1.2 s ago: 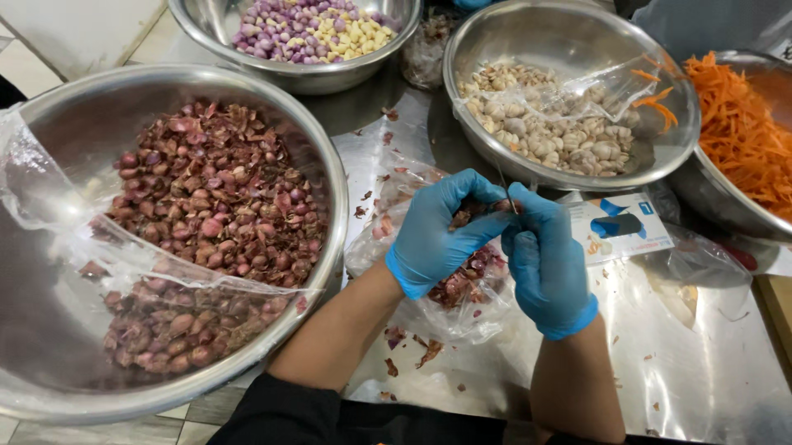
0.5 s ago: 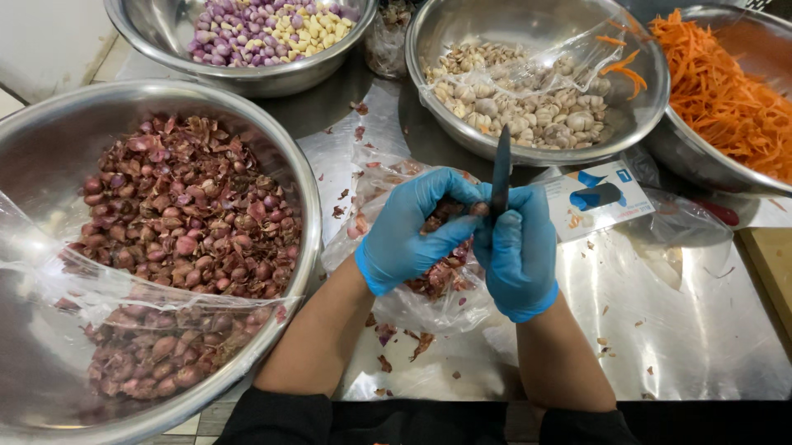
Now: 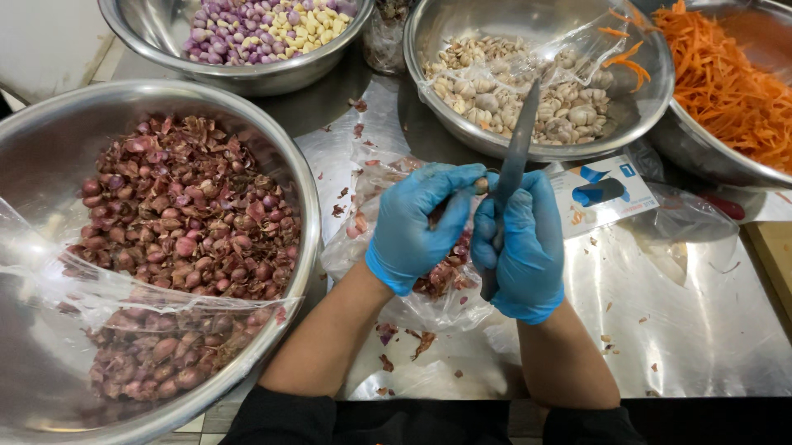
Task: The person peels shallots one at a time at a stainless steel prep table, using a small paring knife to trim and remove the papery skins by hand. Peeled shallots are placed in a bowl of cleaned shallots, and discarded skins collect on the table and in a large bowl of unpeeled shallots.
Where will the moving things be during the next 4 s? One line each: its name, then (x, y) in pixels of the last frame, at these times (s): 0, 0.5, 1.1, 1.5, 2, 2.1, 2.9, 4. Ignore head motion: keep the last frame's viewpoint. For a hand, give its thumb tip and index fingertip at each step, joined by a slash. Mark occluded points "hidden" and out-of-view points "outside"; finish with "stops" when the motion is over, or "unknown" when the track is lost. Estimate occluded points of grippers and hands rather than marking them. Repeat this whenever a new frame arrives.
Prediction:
paring knife: (511, 179) (523, 164) (470, 179) (474, 175) (460, 190) (457, 190) (470, 170) (469, 213)
small red shallot: (480, 185) (475, 184) (446, 184) (450, 182) (450, 165) (448, 165) (447, 164) (453, 194)
left hand: (470, 192)/(478, 169) (471, 190)/(479, 173) (461, 189)/(453, 160) (465, 188)/(462, 154) (448, 177)/(450, 154) (447, 179)/(450, 154) (455, 164)/(452, 139) (456, 209)/(457, 176)
right hand: (522, 188)/(498, 190) (531, 186)/(505, 179) (482, 213)/(471, 159) (486, 206)/(479, 154) (470, 214)/(469, 151) (471, 215)/(470, 152) (479, 201)/(476, 145) (482, 232)/(476, 161)

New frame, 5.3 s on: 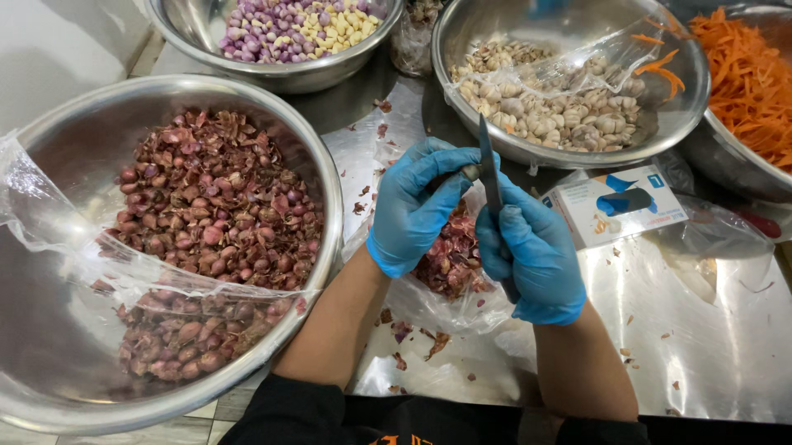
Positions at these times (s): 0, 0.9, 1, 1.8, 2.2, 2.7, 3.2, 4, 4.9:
left hand: (469, 175)/(480, 154) (474, 183)/(469, 160) (469, 180)/(464, 157) (471, 181)/(475, 160) (469, 185)/(469, 164) (464, 187)/(461, 167) (470, 182)/(469, 170) (469, 168)/(466, 154) (470, 175)/(467, 163)
right hand: (507, 207)/(488, 168) (491, 216)/(485, 162) (495, 214)/(488, 162) (501, 220)/(496, 161) (494, 216)/(489, 162) (493, 214)/(490, 159) (508, 212)/(486, 173) (496, 213)/(501, 147) (502, 205)/(495, 159)

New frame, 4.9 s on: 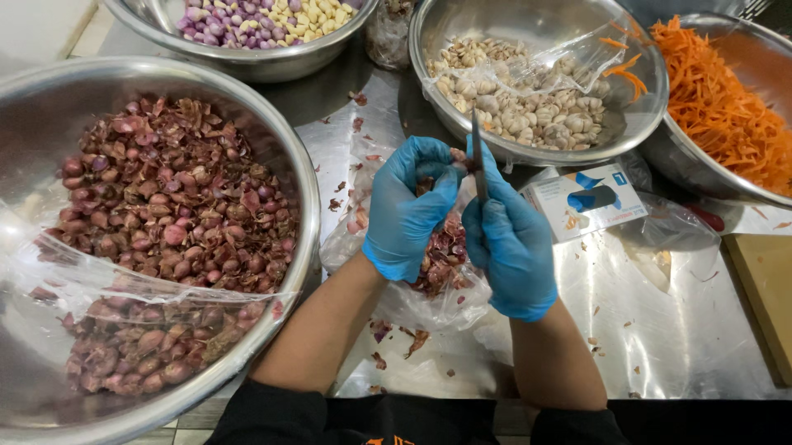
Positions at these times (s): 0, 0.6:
right hand: (487, 202)/(480, 156) (502, 197)/(490, 153)

